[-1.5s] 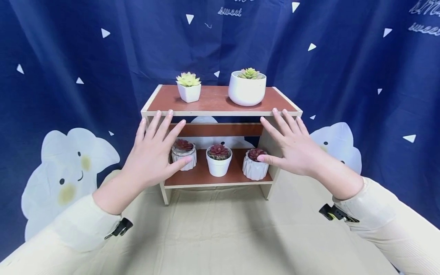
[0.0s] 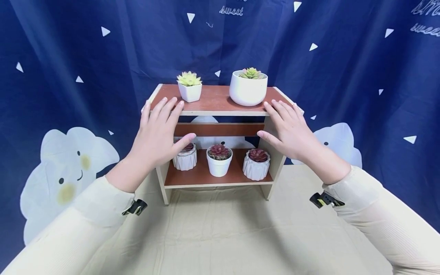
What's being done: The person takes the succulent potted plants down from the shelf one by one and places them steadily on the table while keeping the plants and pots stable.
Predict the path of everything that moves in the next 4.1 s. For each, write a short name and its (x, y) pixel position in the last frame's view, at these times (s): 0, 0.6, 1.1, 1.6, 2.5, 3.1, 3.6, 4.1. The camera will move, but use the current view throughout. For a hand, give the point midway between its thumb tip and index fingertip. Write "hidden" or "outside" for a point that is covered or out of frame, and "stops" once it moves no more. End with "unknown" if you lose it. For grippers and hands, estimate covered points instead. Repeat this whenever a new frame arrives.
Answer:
right hand: (262, 118) (260, 116) (260, 115) (260, 113) (262, 109) (265, 96) (265, 88) (260, 82)

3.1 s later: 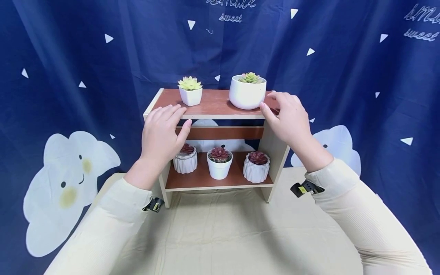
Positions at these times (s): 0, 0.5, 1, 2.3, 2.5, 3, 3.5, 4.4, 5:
green succulent in round white pot: (247, 92) (247, 92) (247, 92) (248, 91) (247, 91) (248, 91) (251, 94) (261, 100) (275, 103)
right hand: (264, 99) (264, 92) (259, 86) (253, 81) (252, 81) (253, 82) (255, 84) (266, 87) (282, 91)

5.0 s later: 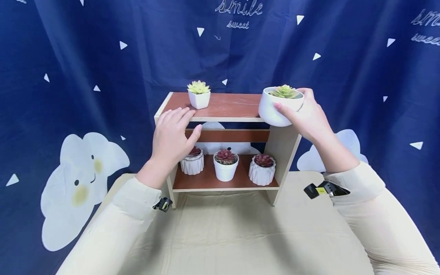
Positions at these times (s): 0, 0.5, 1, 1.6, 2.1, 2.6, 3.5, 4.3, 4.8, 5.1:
green succulent in round white pot: (280, 106) (294, 105) (305, 107) (317, 107) (326, 105) (330, 106) (333, 112) (328, 121) (325, 128) (322, 133)
right hand: (288, 95) (302, 94) (314, 96) (326, 96) (337, 95) (342, 96) (344, 103) (339, 114) (334, 121) (332, 127)

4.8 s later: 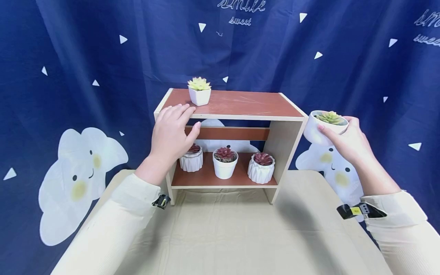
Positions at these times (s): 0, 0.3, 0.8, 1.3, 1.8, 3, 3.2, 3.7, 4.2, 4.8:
green succulent in round white pot: (325, 128) (323, 132) (319, 139) (316, 146) (315, 151) (301, 169) (300, 171) (296, 179) (293, 181) (292, 184)
right hand: (335, 121) (332, 127) (326, 134) (322, 141) (321, 147) (306, 166) (303, 169) (299, 177) (296, 180) (295, 182)

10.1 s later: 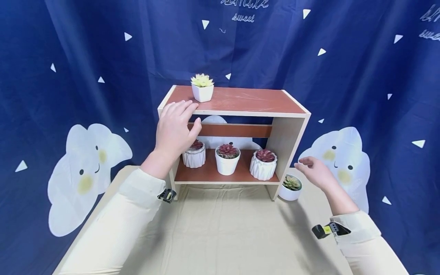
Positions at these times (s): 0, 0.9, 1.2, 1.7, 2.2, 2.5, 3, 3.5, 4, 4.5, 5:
right hand: (298, 163) (300, 145) (302, 138) (304, 126) (307, 117) (304, 111) (290, 113) (280, 114) (274, 114) (270, 117) (271, 117)

